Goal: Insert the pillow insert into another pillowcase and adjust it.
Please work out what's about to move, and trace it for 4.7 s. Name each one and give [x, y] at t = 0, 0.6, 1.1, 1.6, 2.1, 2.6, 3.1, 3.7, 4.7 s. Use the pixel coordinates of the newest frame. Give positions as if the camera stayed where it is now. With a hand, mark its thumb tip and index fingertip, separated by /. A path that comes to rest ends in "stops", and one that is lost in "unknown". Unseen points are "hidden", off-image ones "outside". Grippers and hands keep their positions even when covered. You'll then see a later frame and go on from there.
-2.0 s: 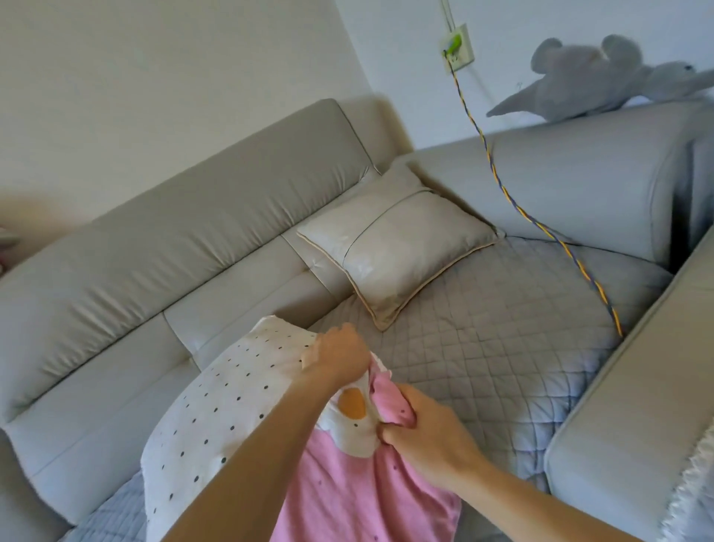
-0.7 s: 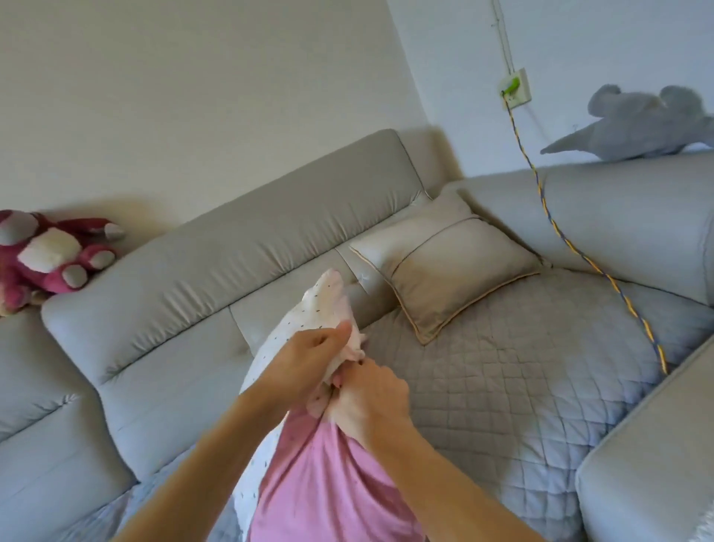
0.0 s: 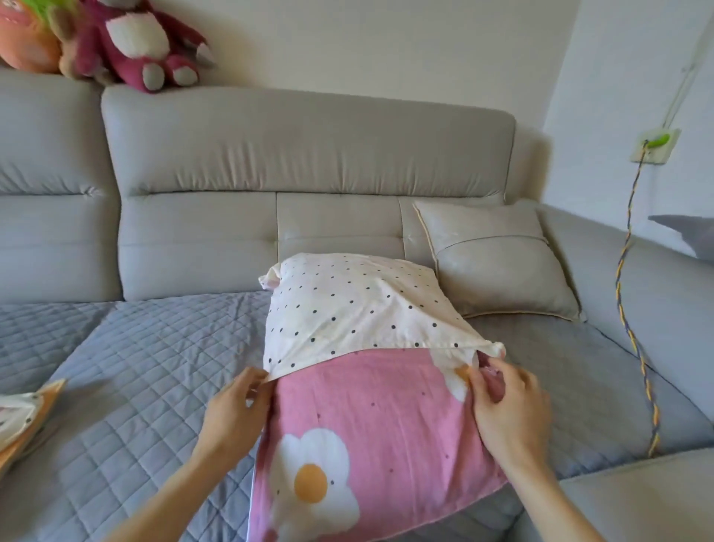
pink floral pillow insert: [368, 430] [445, 355] [323, 259] [357, 330] [439, 373] [431, 401] [435, 400] [448, 387] [453, 403]
white polka-dot and pale pink pillowcase: [357, 307] [331, 276] [129, 276] [175, 170] [397, 261] [396, 274] [389, 271] [401, 273] [390, 284]
left hand: [270, 383]/[274, 381] [304, 301]/[314, 329] outside/[247, 3] [495, 115]/[488, 123] [415, 308]/[411, 292] [363, 338]/[368, 309] [368, 305]/[360, 310] [341, 299]/[365, 283] [373, 334]/[364, 323]
right hand: [474, 366]/[482, 363] [373, 384]/[367, 318] [289, 134]/[294, 104] [387, 224]/[379, 221] [531, 367]/[521, 387] [489, 404]/[513, 363] [465, 305]/[465, 307] [505, 304]/[492, 288] [514, 311]/[512, 316]

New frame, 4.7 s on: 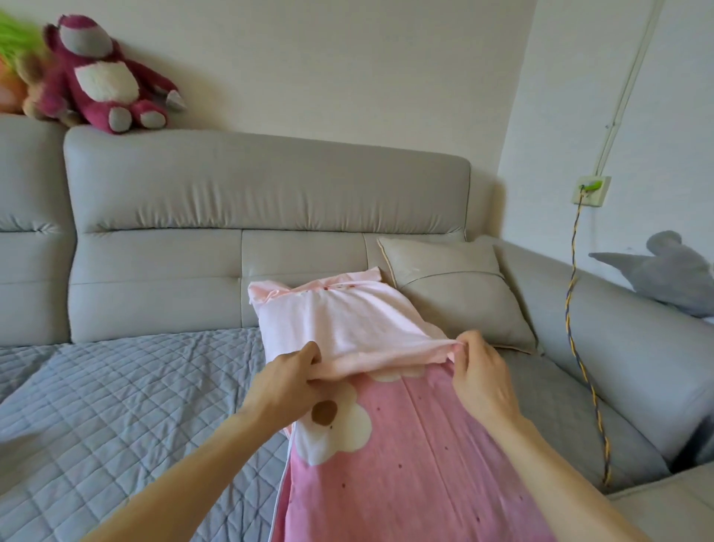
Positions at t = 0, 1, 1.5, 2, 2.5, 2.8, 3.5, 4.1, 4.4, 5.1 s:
pink floral pillow insert: [402, 447] [452, 448] [404, 479] [374, 506] [396, 481] [371, 491] [346, 524] [412, 348] [394, 516] [385, 516]
white polka-dot and pale pink pillowcase: [340, 324] [339, 338] [303, 382] [324, 354] [345, 353] [401, 321] [349, 386] [295, 339] [329, 409] [344, 385]
left hand: [321, 376]/[312, 365] [306, 368]/[311, 385] [234, 498]/[190, 536] [399, 413]/[401, 385] [475, 381]/[467, 387] [562, 341]/[545, 361] [284, 484]/[272, 468] [306, 399]/[296, 441] [267, 540]/outside [454, 407]/[440, 406]
right hand: [461, 348]/[460, 353] [352, 466]/[348, 409] outside/[279, 500] [462, 508]/[519, 535] [445, 484]/[493, 445] [425, 368]/[434, 363] [417, 466]/[479, 483] [305, 372]/[347, 365] outside/[285, 538] [415, 491]/[489, 459]

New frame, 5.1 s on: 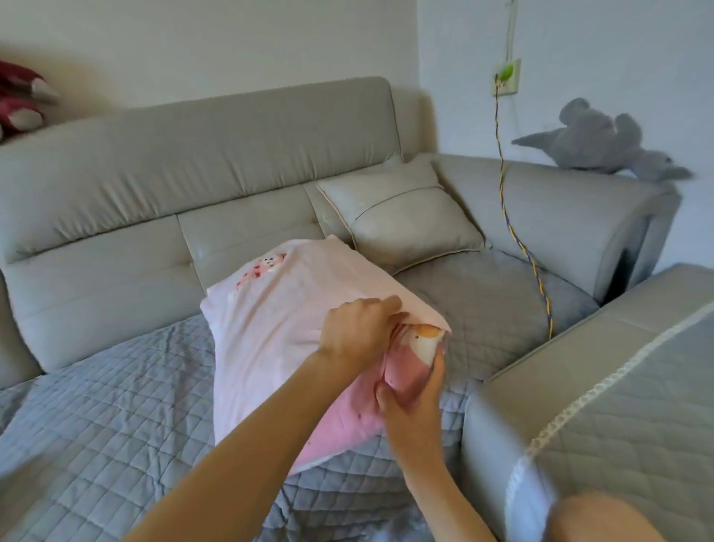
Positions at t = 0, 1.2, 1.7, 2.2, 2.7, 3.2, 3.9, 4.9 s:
pink floral pillow insert: [363, 408] [338, 403] [325, 231] [311, 368] [309, 380] [316, 390] [344, 472] [335, 368]
white polka-dot and pale pink pillowcase: [301, 318] [296, 320] [166, 191] [217, 316] [228, 301] [231, 306] [252, 365] [226, 299]
left hand: [400, 307]/[390, 310] [285, 355]/[272, 328] [120, 247]/[169, 241] [242, 382]/[219, 353] [243, 365]/[231, 366] [234, 361]/[235, 357] [215, 531]/[207, 492] [117, 326]/[148, 313]
right hand: [383, 382]/[438, 338] [345, 322]/[375, 315] [222, 263]/[200, 235] [260, 471]/[241, 435] [344, 295]/[339, 295] [355, 292]/[349, 297] [395, 387]/[414, 377] [207, 372]/[208, 330]

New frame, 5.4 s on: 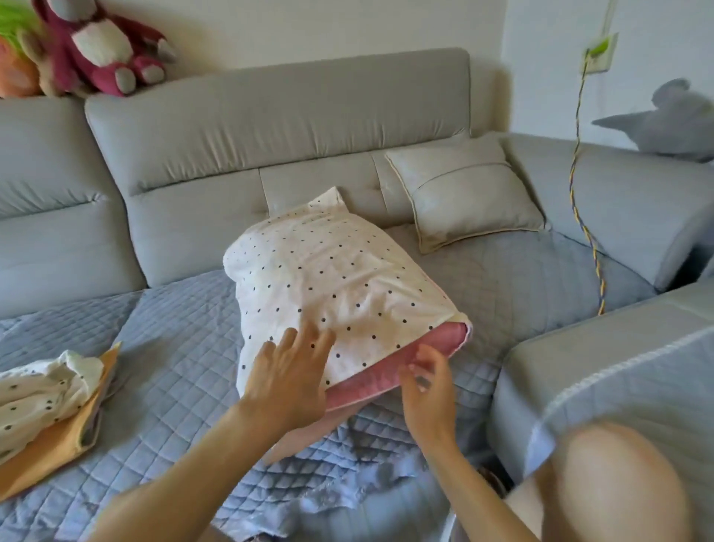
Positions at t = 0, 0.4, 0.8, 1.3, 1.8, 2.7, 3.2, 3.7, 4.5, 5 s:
pink floral pillow insert: [385, 374] [392, 364] [406, 339] [412, 236] [396, 327] [347, 299] [325, 437] hidden hidden hidden
white polka-dot and pale pink pillowcase: [329, 291] [331, 278] [339, 260] [351, 254] [359, 270] [343, 245] [294, 333] [295, 341] [309, 266] [309, 277]
left hand: [319, 380]/[329, 336] [420, 303]/[423, 296] [451, 276]/[443, 285] [441, 133]/[442, 147] [463, 161]/[460, 171] [218, 294]/[231, 267] [150, 450]/[176, 449] [198, 356]/[195, 362] [244, 232]/[235, 241] [236, 237]/[237, 250]
right hand: [404, 366]/[414, 347] [411, 341]/[460, 332] [405, 324]/[444, 327] [395, 226]/[460, 215] [408, 259]/[432, 249] [489, 266]/[478, 238] [418, 399]/[403, 395] [349, 317]/[370, 327] [355, 211]/[357, 209] [351, 206]/[361, 219]

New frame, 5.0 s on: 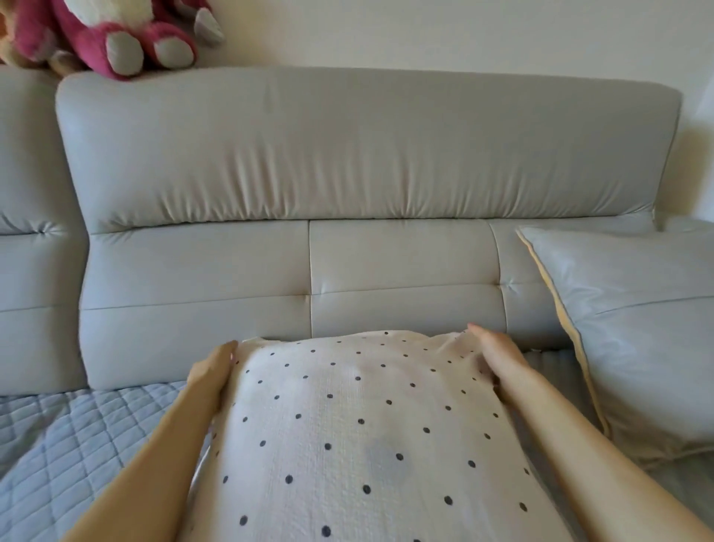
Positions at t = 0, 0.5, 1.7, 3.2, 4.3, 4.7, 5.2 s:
white polka-dot and pale pink pillowcase: [363, 458] [361, 459] outside outside hidden hidden outside
left hand: [243, 344]/[240, 363] [235, 354]/[231, 374] outside unknown
right hand: [461, 321]/[468, 340] [449, 345]/[454, 351] outside unknown

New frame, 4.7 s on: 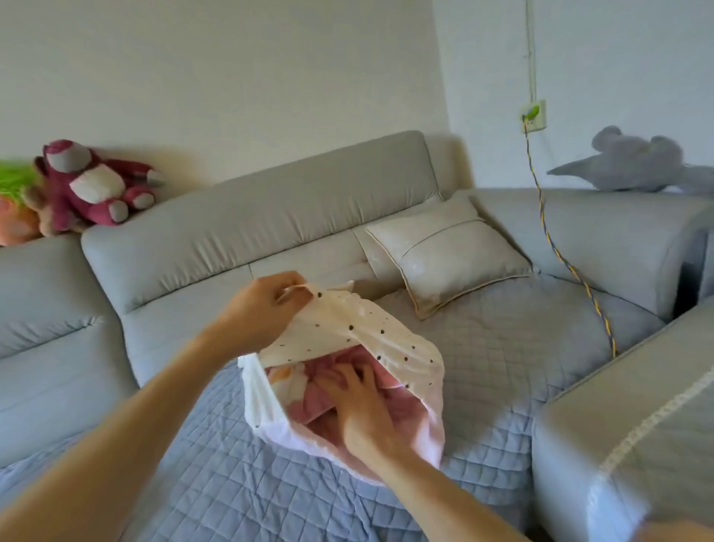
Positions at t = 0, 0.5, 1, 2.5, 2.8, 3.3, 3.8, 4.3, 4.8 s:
pink floral pillow insert: [329, 380] [334, 393] [341, 410] hidden hidden hidden hidden hidden hidden
white polka-dot and pale pink pillowcase: [340, 324] [335, 397] [309, 363] [314, 353] [312, 355] [312, 362] [315, 358] [307, 363] [326, 411]
left hand: [313, 287]/[314, 301] outside/[299, 475] [186, 445]/[202, 405] [255, 324]/[246, 329] [232, 321]/[231, 326] [222, 339]/[224, 343] [224, 338]/[222, 347] [274, 326]/[268, 325] [273, 409]/[244, 421]
right hand: [322, 403]/[318, 382] [474, 437]/[495, 389] [463, 355]/[449, 332] [329, 291]/[334, 285] [345, 277]/[350, 286] [343, 275]/[350, 285] [348, 279]/[360, 285] [300, 318]/[302, 312] [370, 367]/[384, 349]

